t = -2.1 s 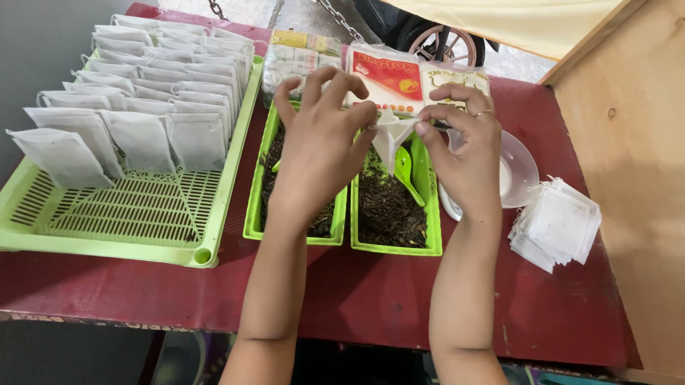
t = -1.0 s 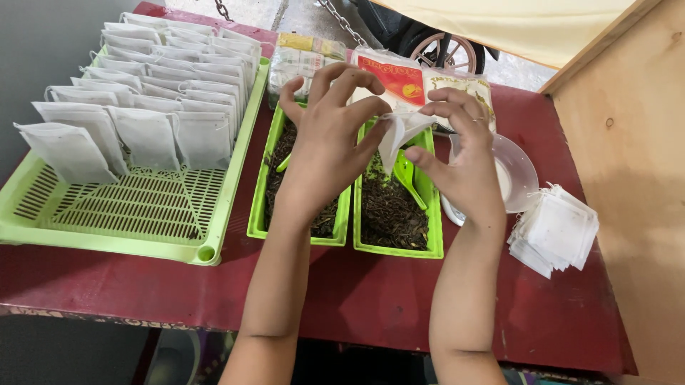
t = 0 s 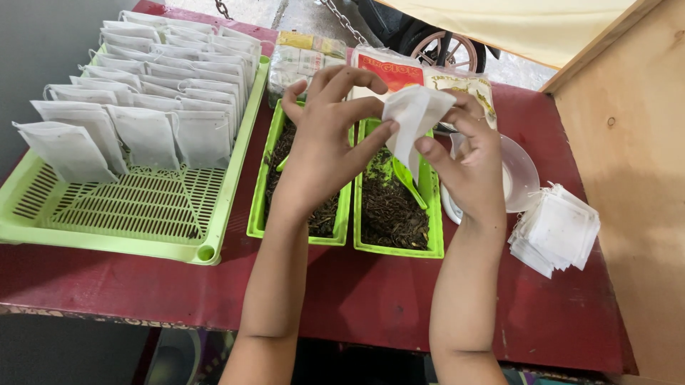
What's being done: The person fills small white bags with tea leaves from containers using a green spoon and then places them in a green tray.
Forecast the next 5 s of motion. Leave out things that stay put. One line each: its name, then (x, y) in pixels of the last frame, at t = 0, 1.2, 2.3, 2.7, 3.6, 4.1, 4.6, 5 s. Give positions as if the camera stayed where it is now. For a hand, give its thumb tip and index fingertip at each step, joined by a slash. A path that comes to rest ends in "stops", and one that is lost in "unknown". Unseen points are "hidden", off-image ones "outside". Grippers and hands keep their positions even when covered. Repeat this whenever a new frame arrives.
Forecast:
small white tea bag: (413, 124) (407, 141) (373, 133) (381, 139) (381, 142) stops
green plastic spoon: (407, 179) (407, 179) (407, 179) (409, 177) (396, 169) (398, 204) (419, 150) (399, 170)
left hand: (397, 126)/(388, 130) (378, 189)/(362, 178) (348, 160)/(344, 137) (353, 159)/(351, 144) (351, 160)/(351, 146) stops
right hand: (418, 138)/(420, 109) (426, 131)/(433, 118) (411, 189)/(422, 186) (412, 196)/(420, 194) (414, 159)/(412, 155) (411, 199)/(409, 196) (421, 144)/(423, 140) (412, 168)/(413, 164)

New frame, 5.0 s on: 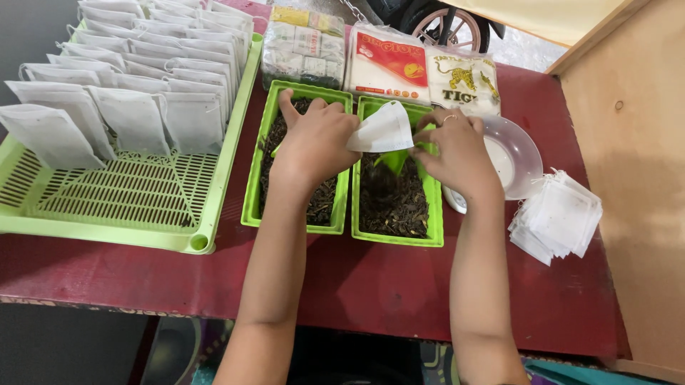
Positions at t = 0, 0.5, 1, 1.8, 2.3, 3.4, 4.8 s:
small white tea bag: (382, 130) (376, 125) (351, 120) (383, 135) (380, 124) (358, 114) (406, 125)
green plastic spoon: (400, 157) (413, 154) (427, 139) (442, 120) (431, 109) (403, 170) (406, 180)
left hand: (352, 148)/(349, 135) (350, 143)/(347, 131) (328, 141)/(322, 127) (360, 153)/(352, 138) (375, 153)/(356, 136) (348, 145)/(335, 128) (400, 173)/(394, 119)
right hand: (413, 154)/(414, 150) (426, 138)/(429, 140) (465, 120)/(466, 122) (477, 109)/(478, 110) (468, 117)/(463, 106) (421, 154)/(434, 153) (436, 116)/(437, 114)

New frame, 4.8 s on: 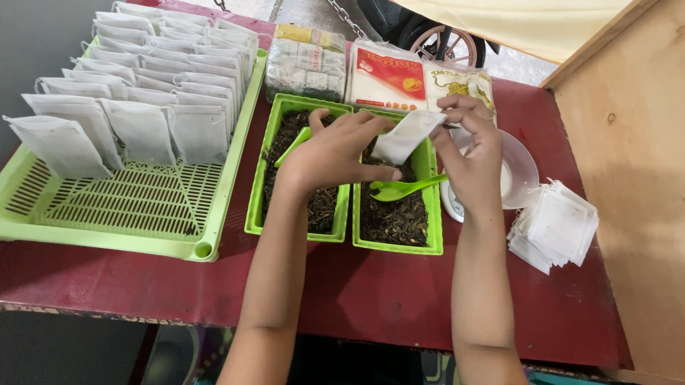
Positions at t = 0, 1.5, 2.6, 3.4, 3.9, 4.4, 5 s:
small white tea bag: (405, 136) (437, 118) (439, 115) (417, 132) (397, 143) (394, 155) (408, 162)
left hand: (398, 181)/(392, 130) (398, 152)/(395, 134) (398, 141)/(394, 138) (393, 161)/(382, 142) (394, 134)/(392, 124) (398, 146)/(401, 125) (407, 158)/(409, 142)
right hand: (433, 127)/(434, 126) (414, 148)/(411, 124) (430, 141)/(433, 114) (438, 127)/(439, 120) (413, 145)/(403, 123) (411, 140)/(410, 137) (412, 140)/(419, 137)

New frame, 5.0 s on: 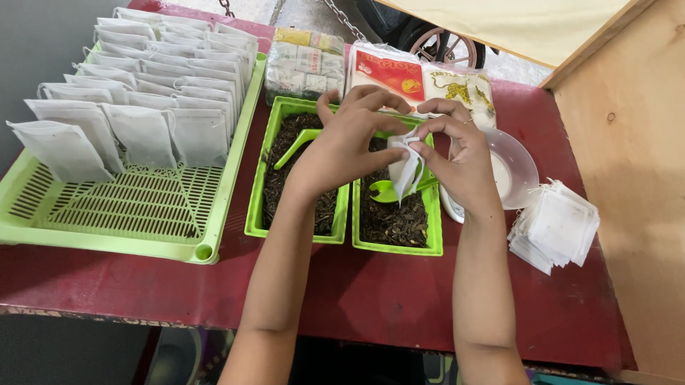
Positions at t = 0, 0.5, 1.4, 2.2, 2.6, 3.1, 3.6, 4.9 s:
small white tea bag: (406, 164) (393, 156) (394, 154) (403, 141) (387, 131) stops
green plastic spoon: (392, 191) (392, 191) (392, 191) (392, 191) (392, 191) (398, 190) (392, 174) (405, 164)
left hand: (404, 160)/(406, 143) (392, 140)/(392, 134) (394, 138)/(391, 132) (394, 177)/(386, 148) (367, 159)/(357, 138) stops
right hand: (409, 141)/(416, 138) (408, 142)/(414, 126) (414, 135)/(425, 133) (437, 141)/(442, 136) (422, 179)/(425, 172) (421, 186)/(426, 185) (416, 173)/(425, 168) (428, 151)/(433, 150)

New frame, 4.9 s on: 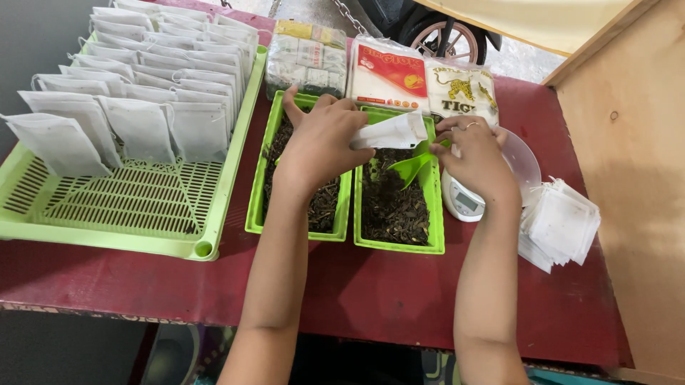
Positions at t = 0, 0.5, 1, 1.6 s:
green plastic spoon: (415, 164) (433, 148) (413, 162) (414, 167)
left hand: (369, 153)/(362, 134) (362, 154)/(353, 140) stops
right hand: (432, 149)/(437, 148) (465, 132)/(463, 137) (428, 149)/(430, 148) (434, 146)/(437, 150)

